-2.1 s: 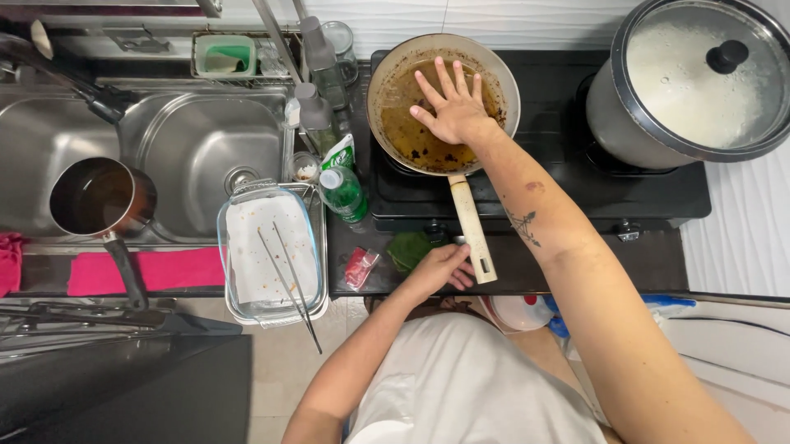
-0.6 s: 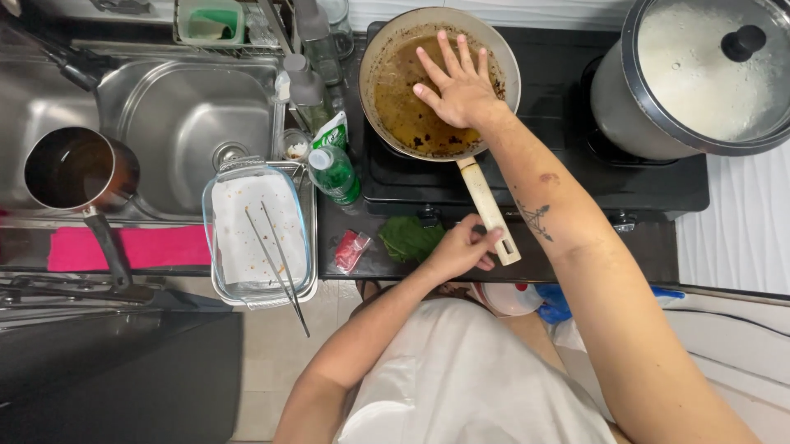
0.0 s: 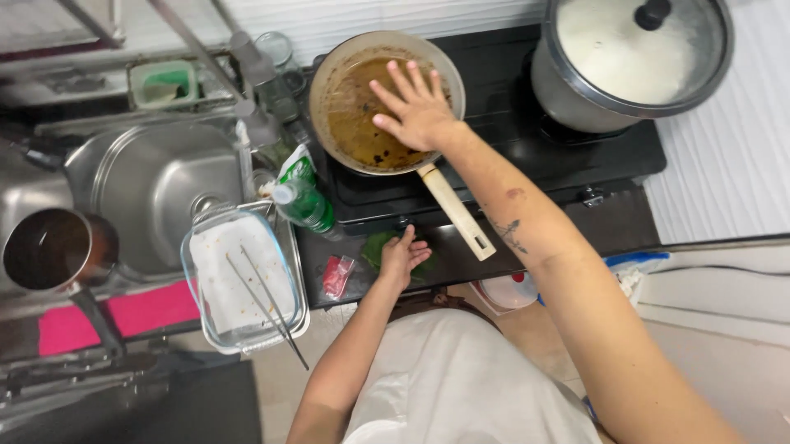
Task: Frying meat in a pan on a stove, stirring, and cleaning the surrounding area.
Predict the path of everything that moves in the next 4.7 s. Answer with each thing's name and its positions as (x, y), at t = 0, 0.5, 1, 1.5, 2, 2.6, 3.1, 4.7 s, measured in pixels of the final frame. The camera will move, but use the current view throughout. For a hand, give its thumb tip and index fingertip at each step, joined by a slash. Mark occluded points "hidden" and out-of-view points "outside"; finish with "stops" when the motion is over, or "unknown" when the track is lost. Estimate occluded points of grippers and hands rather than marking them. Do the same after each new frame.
green cloth: (380, 248) (380, 248) (403, 245) (520, 259) (660, 207) (462, 233) (476, 238) (534, 227)
left hand: (412, 225)/(417, 237) (412, 227)/(413, 242) (419, 269)/(408, 241) (506, 272)/(499, 252) (503, 296)/(509, 303) (425, 297)/(439, 279) (423, 80)/(402, 41) unknown
right hand: (373, 114)/(376, 77) (385, 124)/(384, 92) (491, 152)/(469, 128) (531, 252)/(506, 251) (632, 214)/(666, 199) (453, 252)/(464, 221) (469, 257)/(470, 230) (518, 238)/(530, 220)

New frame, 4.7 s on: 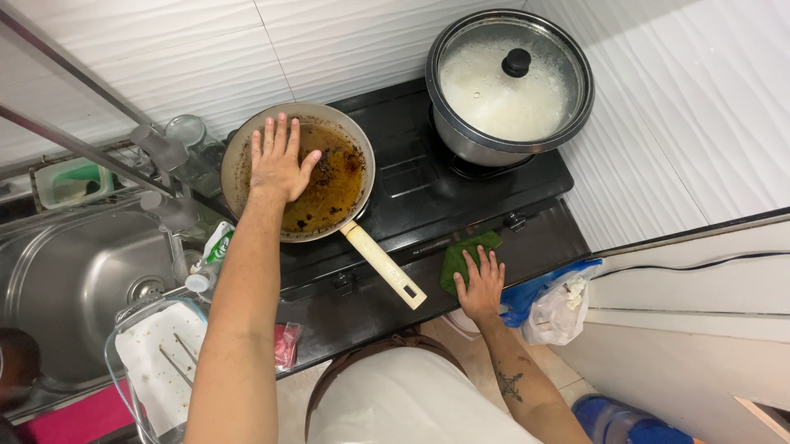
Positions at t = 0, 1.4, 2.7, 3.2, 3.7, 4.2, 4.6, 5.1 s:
clear plastic bag of red meat: (286, 347) (286, 347) (286, 347) (285, 330) (307, 334) (311, 341) (303, 357) (296, 364)
right hand: (457, 272)/(465, 252) (456, 272)/(465, 252) (267, 200)/(253, 168) (243, 207)/(233, 170) (258, 194)/(252, 163) (240, 205)/(239, 171) (233, 208)/(233, 172) unknown

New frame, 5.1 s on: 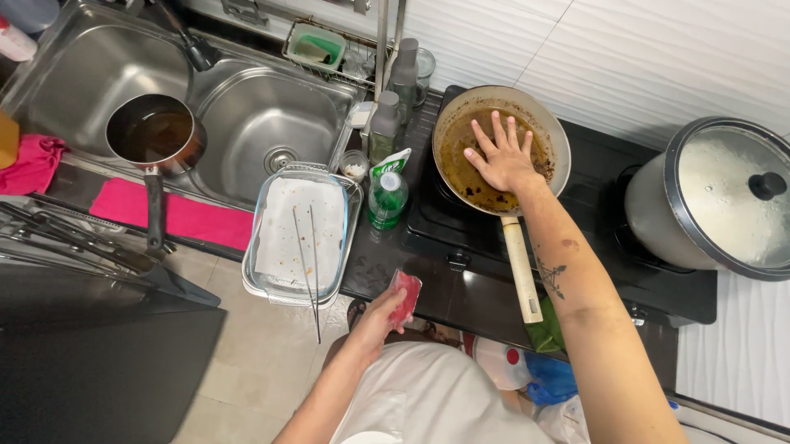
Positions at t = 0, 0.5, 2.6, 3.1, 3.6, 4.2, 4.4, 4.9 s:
clear plastic bag of red meat: (404, 297) (409, 282) (563, 322) (532, 323) (521, 296) (527, 261) (528, 251) (487, 273)
left hand: (406, 291)/(412, 295) (401, 269)/(419, 286) unknown

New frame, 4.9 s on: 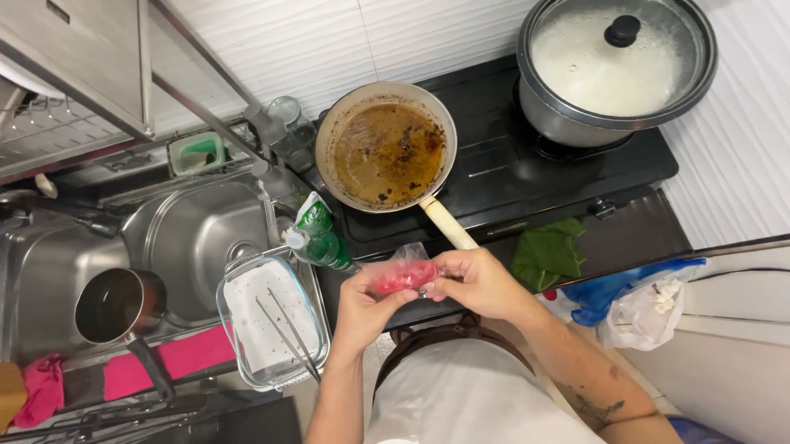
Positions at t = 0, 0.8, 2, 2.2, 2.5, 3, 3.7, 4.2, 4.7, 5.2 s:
clear plastic bag of red meat: (402, 274) (375, 291) (333, 351) (332, 351) (334, 351) (340, 352) (368, 333) (359, 340) (342, 347) (343, 336)
left hand: (423, 294)/(409, 265) (393, 308)/(375, 288) (346, 362)/(328, 346) (346, 362)/(329, 344) (350, 363)/(331, 343) (354, 365)/(336, 346) (380, 348)/(363, 325) (374, 357)/(355, 334) (355, 358)/(330, 335) (359, 348)/(340, 330)
right hand: (427, 289)/(419, 279) (399, 252)/(365, 219) (333, 176)/(330, 146) (336, 173)/(333, 144) (340, 172)/(338, 142) (342, 173)/(340, 143) (372, 169)/(369, 138) (360, 165)/(367, 130) (346, 162)/(350, 130) (349, 162)/(349, 132)

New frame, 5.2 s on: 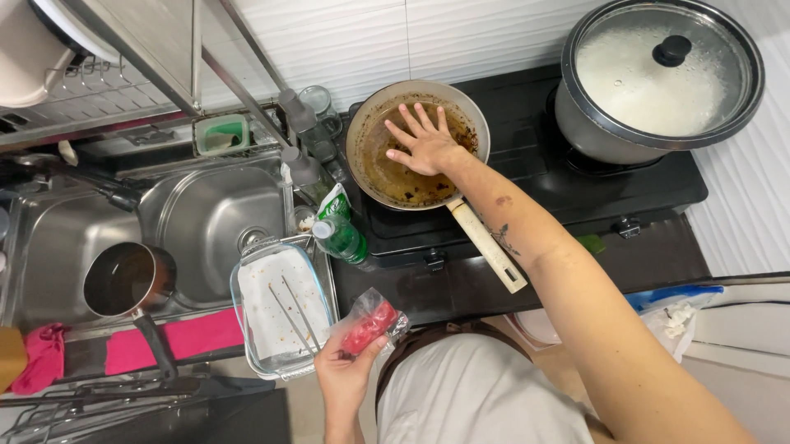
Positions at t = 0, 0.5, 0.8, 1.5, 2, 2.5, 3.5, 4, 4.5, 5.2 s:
clear plastic bag of red meat: (369, 326) (376, 322) (382, 324) (387, 328) (385, 328) (380, 331) (377, 319) (469, 261) (605, 218) (478, 184)
left hand: (384, 339)/(366, 319) (389, 334)/(370, 315) (394, 336)/(375, 316) (401, 340)/(381, 320) (400, 342)/(382, 323) (394, 340)/(375, 322) (393, 330)/(374, 310) (464, 288)/(437, 253) (447, 279)/(425, 272) (447, 234)/(449, 259)

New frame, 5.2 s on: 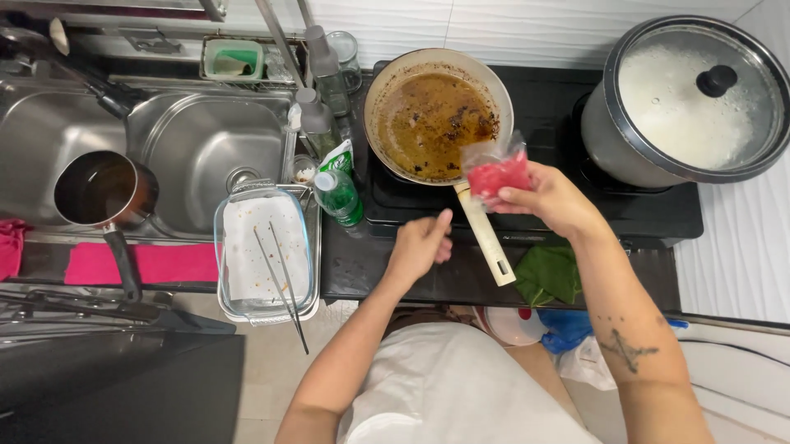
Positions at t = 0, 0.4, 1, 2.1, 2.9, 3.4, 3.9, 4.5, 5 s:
clear plastic bag of red meat: (496, 171) (433, 143) (426, 114) (416, 107) (416, 106) (412, 117) (410, 118) (407, 117) (429, 101)
left hand: (451, 216)/(445, 242) (439, 159)/(437, 164) (425, 138)/(427, 135) (409, 93)/(411, 91) (406, 104)/(406, 98) (407, 118)/(406, 107) (397, 116)/(403, 109) (393, 106)/(403, 99) (387, 97)/(395, 81)
right hand: (497, 193)/(496, 172) (437, 164)/(434, 160) (435, 132)/(434, 126) (422, 102)/(421, 96) (423, 110)/(420, 98) (422, 110)/(419, 105) (424, 104)/(415, 101) (426, 89)/(413, 92) (457, 101)/(448, 87)

